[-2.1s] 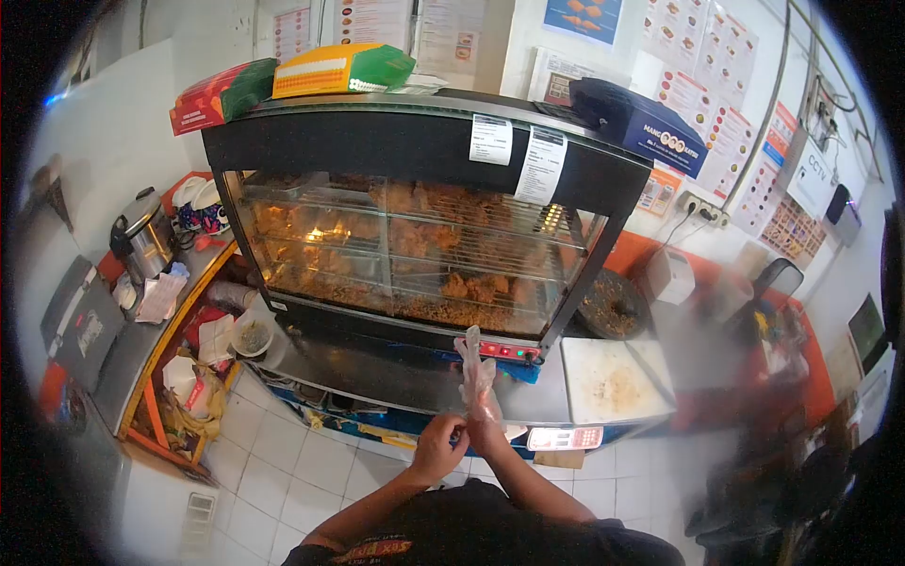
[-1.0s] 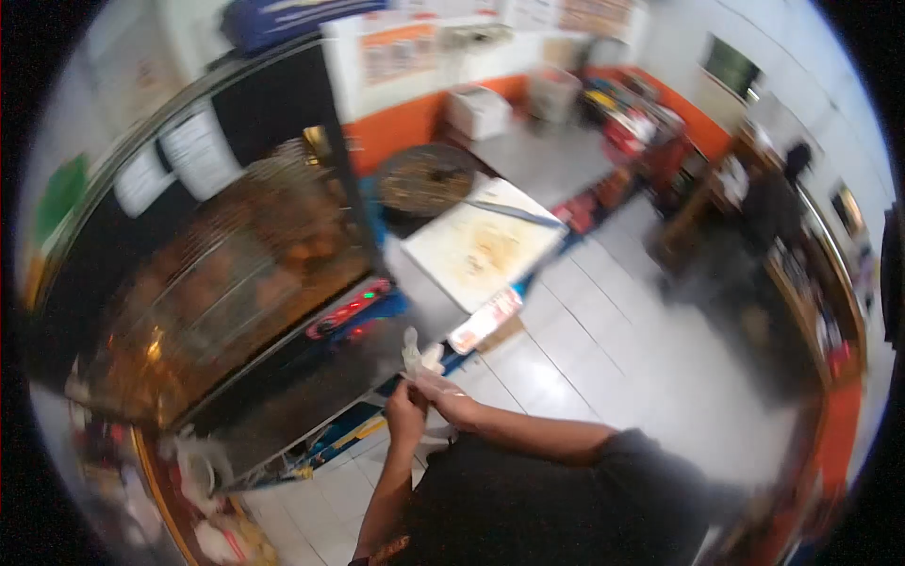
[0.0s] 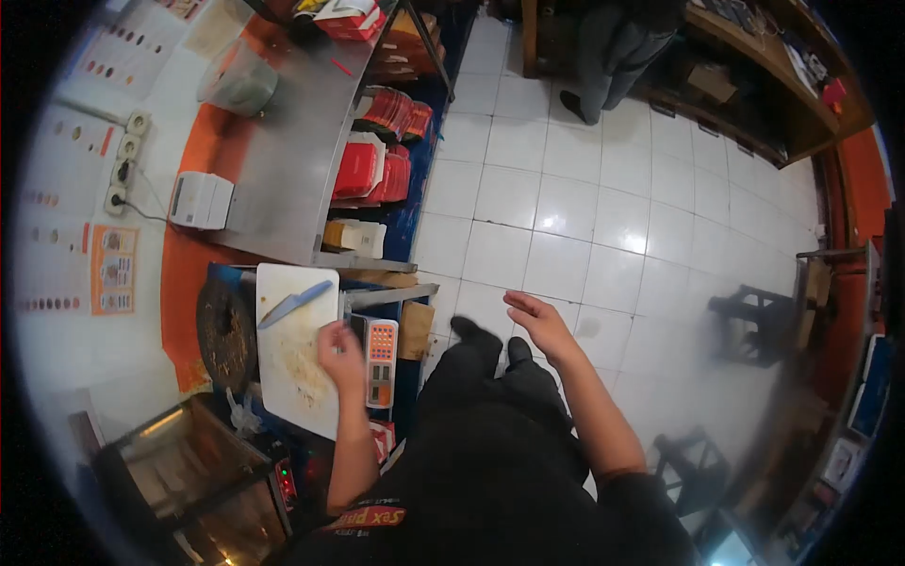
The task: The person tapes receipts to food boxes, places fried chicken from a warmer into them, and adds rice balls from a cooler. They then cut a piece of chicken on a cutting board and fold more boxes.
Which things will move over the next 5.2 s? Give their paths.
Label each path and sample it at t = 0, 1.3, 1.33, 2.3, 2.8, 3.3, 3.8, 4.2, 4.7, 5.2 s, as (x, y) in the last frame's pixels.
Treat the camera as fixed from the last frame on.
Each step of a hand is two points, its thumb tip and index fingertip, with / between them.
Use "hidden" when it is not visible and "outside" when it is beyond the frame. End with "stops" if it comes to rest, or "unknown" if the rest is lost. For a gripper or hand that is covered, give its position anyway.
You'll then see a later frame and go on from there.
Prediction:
stack of red Si Paman boxes: (359, 167) (349, 164) (349, 164) (406, 193) (468, 186) (286, 424) outside outside hidden hidden
left hand: (344, 328)/(340, 319) (332, 181)/(335, 183) (332, 181)/(335, 183) (390, 209)/(402, 208) (412, 218)/(422, 208) (373, 549)/(335, 522) outside unknown
right hand: (508, 310)/(505, 292) (363, 151)/(369, 143) (363, 152)/(369, 143) (428, 161)/(433, 161) (510, 196)/(502, 195) (348, 424)/(341, 420) outside outside outside unknown

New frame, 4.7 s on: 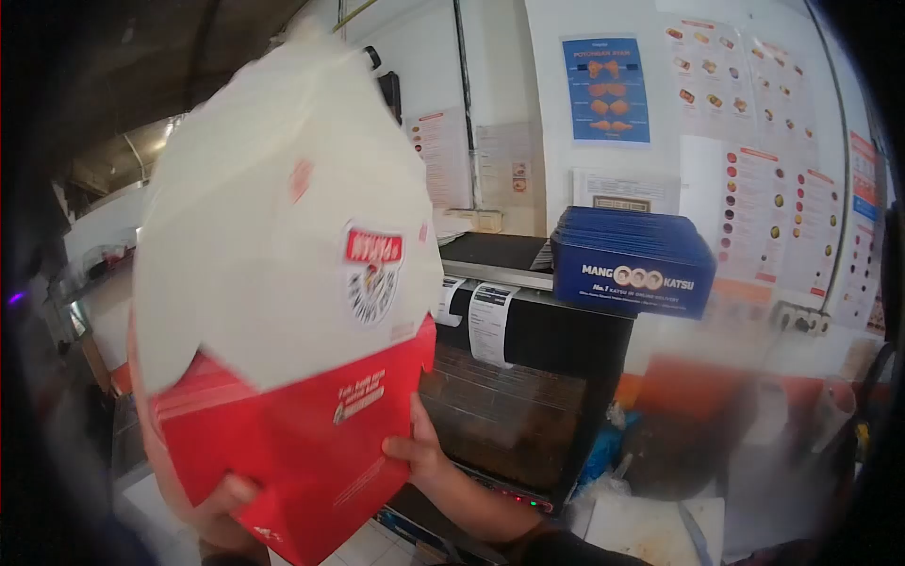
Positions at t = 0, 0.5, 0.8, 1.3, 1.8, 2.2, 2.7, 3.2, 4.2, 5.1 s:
stack of red Si Paman boxes: (290, 333) (404, 242) (433, 218) (431, 260) (445, 247) (451, 253) stops
red and white food box: hidden hidden hidden hidden hidden hidden hidden (502, 158) (647, 550) (465, 536)
left hand: (229, 484)/(183, 315) (336, 312)/(322, 178) (440, 173)/(448, 151) (469, 206)/(447, 213) (472, 200)/(454, 213) (523, 198)/(517, 211) (512, 204)/(510, 217) (519, 125)/(507, 125) (604, 564)/(600, 559) (432, 534)/(436, 535)
right hand: (375, 440)/(380, 368) (432, 324)/(369, 270) (427, 234)/(399, 209) (413, 280)/(413, 268) (417, 281)/(410, 290) (455, 422)/(441, 414) (511, 472)/(498, 469) (535, 511)/(526, 508) outside/(616, 560) (523, 558)/(525, 552)

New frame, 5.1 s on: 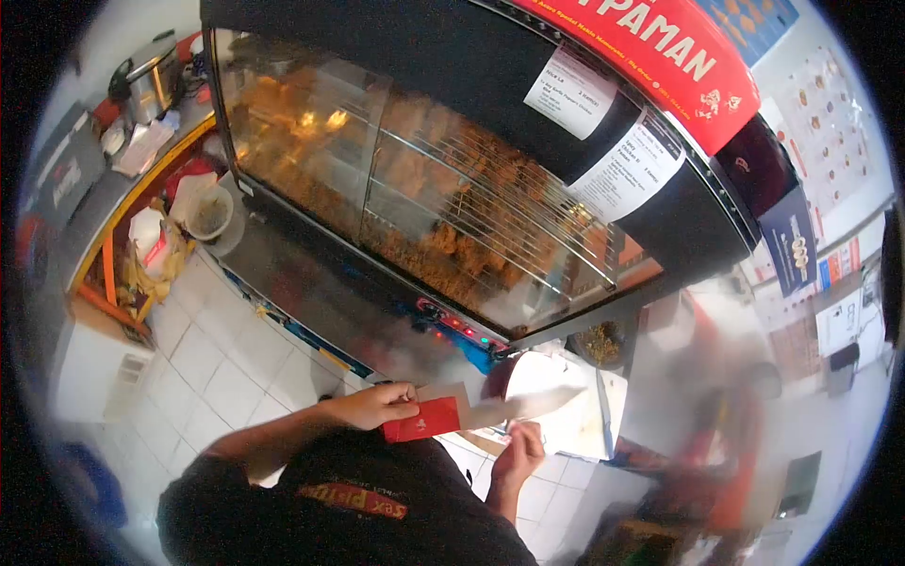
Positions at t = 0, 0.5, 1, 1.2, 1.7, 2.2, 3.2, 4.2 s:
red and white food box: (460, 412) (339, 365) (305, 357) (285, 312) (301, 366) (294, 334) (304, 343) (311, 253)
red and white food box: (544, 385) (544, 385) (544, 385) (544, 385) (544, 385) (544, 385) (544, 385) (486, 418)
left hand: (419, 411)/(418, 407) (321, 408)/(331, 413) (296, 400)/(306, 392) (246, 352)/(263, 329) (268, 350)/(266, 317) (255, 307)/(271, 296) (296, 316)/(310, 301) (459, 461)/(459, 456)
right hand: (510, 429)/(513, 424) (318, 418)/(322, 394) (297, 397)/(293, 378) (349, 363)/(363, 332) (320, 399)/(312, 360) (254, 405)/(272, 382) (324, 357)/(337, 341) (475, 458)/(467, 440)

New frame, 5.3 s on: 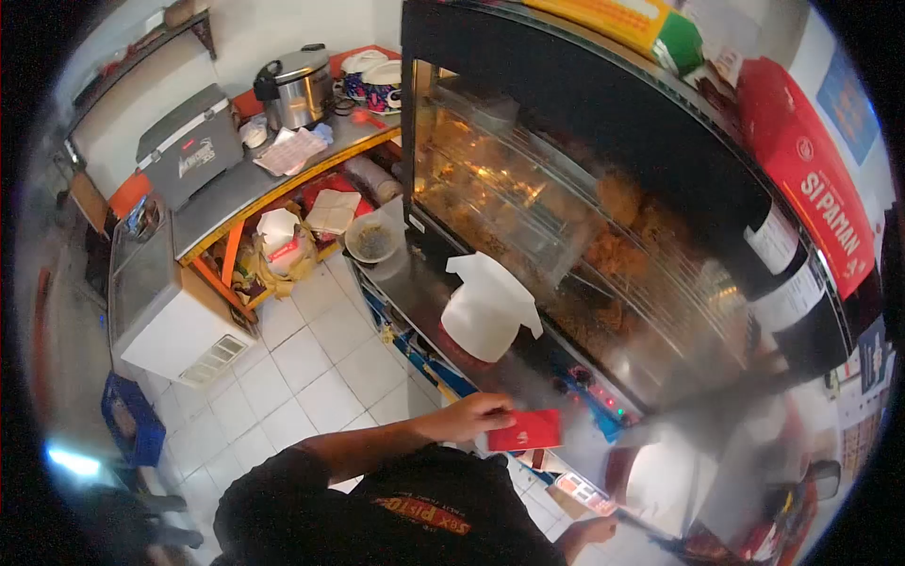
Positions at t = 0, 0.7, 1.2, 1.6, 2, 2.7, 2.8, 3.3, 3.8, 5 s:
red and white food box: (525, 430) (464, 419) (438, 365) (470, 387) (448, 404) (464, 384) (471, 372) (504, 407) (560, 388) (559, 376)
red and white food box: (659, 478) (659, 478) (659, 478) (659, 478) (659, 478) (659, 478) (659, 478) (659, 478) (651, 472) (558, 480)
left hand: (513, 419)/(510, 417) (448, 432)/(455, 431) (395, 419)/(421, 408) (369, 389)/(353, 355) (416, 389)/(426, 374) (462, 355)/(467, 341) (478, 363)/(483, 355) (521, 367)/(524, 369) (543, 369)/(535, 336) (551, 476)/(549, 478)
right hand: (618, 506)/(611, 504) (466, 411)/(478, 402) (518, 403)/(535, 381) (484, 429)/(507, 391) (430, 456)/(433, 428) (476, 414)/(488, 410) (486, 402)/(498, 400) (577, 422)/(575, 419) (631, 495)/(630, 496) (568, 475)/(576, 470)

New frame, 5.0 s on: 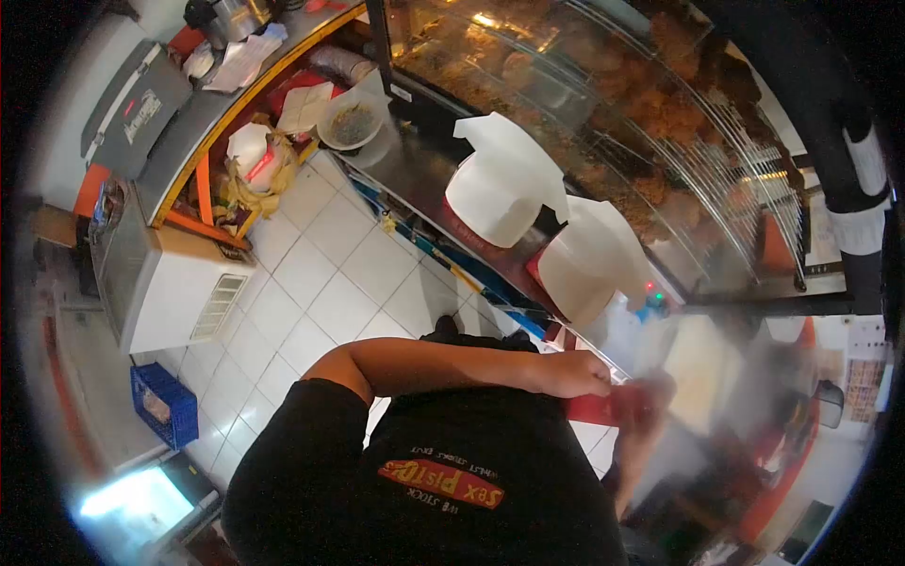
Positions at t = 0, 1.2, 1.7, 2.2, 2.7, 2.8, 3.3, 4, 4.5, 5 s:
red and white food box: (619, 402) (613, 357) (648, 357) (687, 338) (723, 349) (734, 366) (655, 339) (643, 320) stops
clear plastic glove: hidden hidden (702, 337) (702, 337) (700, 325) (699, 323) (698, 314) (756, 357) (737, 352) (738, 347)
left hand: (608, 393)/(602, 391) (610, 351)/(611, 342) (645, 325)/(651, 302) (697, 315)/(700, 298) (721, 354)/(729, 322) (732, 350)/(752, 326) (633, 329)/(638, 318) (748, 381)/(755, 357) (741, 387)/(753, 383) (740, 383)/(751, 380)
right hand: (625, 390)/(635, 383) (624, 392)/(663, 364) (662, 379)/(680, 381) (684, 366)/(698, 361) (735, 357)/(748, 349) (749, 365)/(761, 355) (708, 319)/(715, 320) (752, 369)/(755, 363) (726, 376)/(729, 362) (730, 362)/(736, 345)

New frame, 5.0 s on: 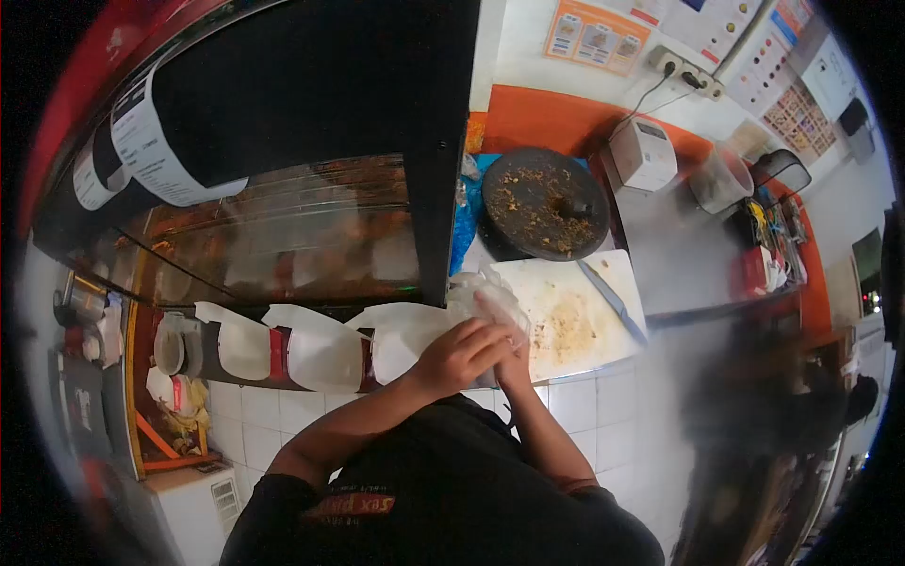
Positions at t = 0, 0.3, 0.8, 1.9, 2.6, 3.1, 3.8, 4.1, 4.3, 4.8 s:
sliding glass warmer door: (297, 238) (297, 238) (297, 238) (297, 238) (251, 255) (145, 264) stops
piece of fried chicken: hidden hidden hidden hidden hidden (247, 238) (233, 223) (231, 226) (237, 225) (251, 235)
clear plastic glove: (484, 304) (494, 297) (523, 293) (514, 300) hidden hidden hidden hidden hidden hidden
left hand: (495, 352)/(504, 338) (496, 356)/(504, 344) (498, 347)/(500, 340) (504, 368)/(507, 363) (312, 279)/(308, 262) (223, 272)/(190, 281) (254, 374)/(231, 369) (255, 381)/(235, 376) (261, 380)/(242, 374) (283, 390)/(261, 374)
right hand: (492, 325)/(492, 299) (515, 299)/(501, 279) (541, 307)/(522, 284) (559, 290)/(527, 246) (406, 301)/(401, 285) (224, 235)/(241, 226) (229, 237)/(251, 220) (245, 235)/(261, 211) (257, 239)/(261, 214) (261, 255)/(261, 220)

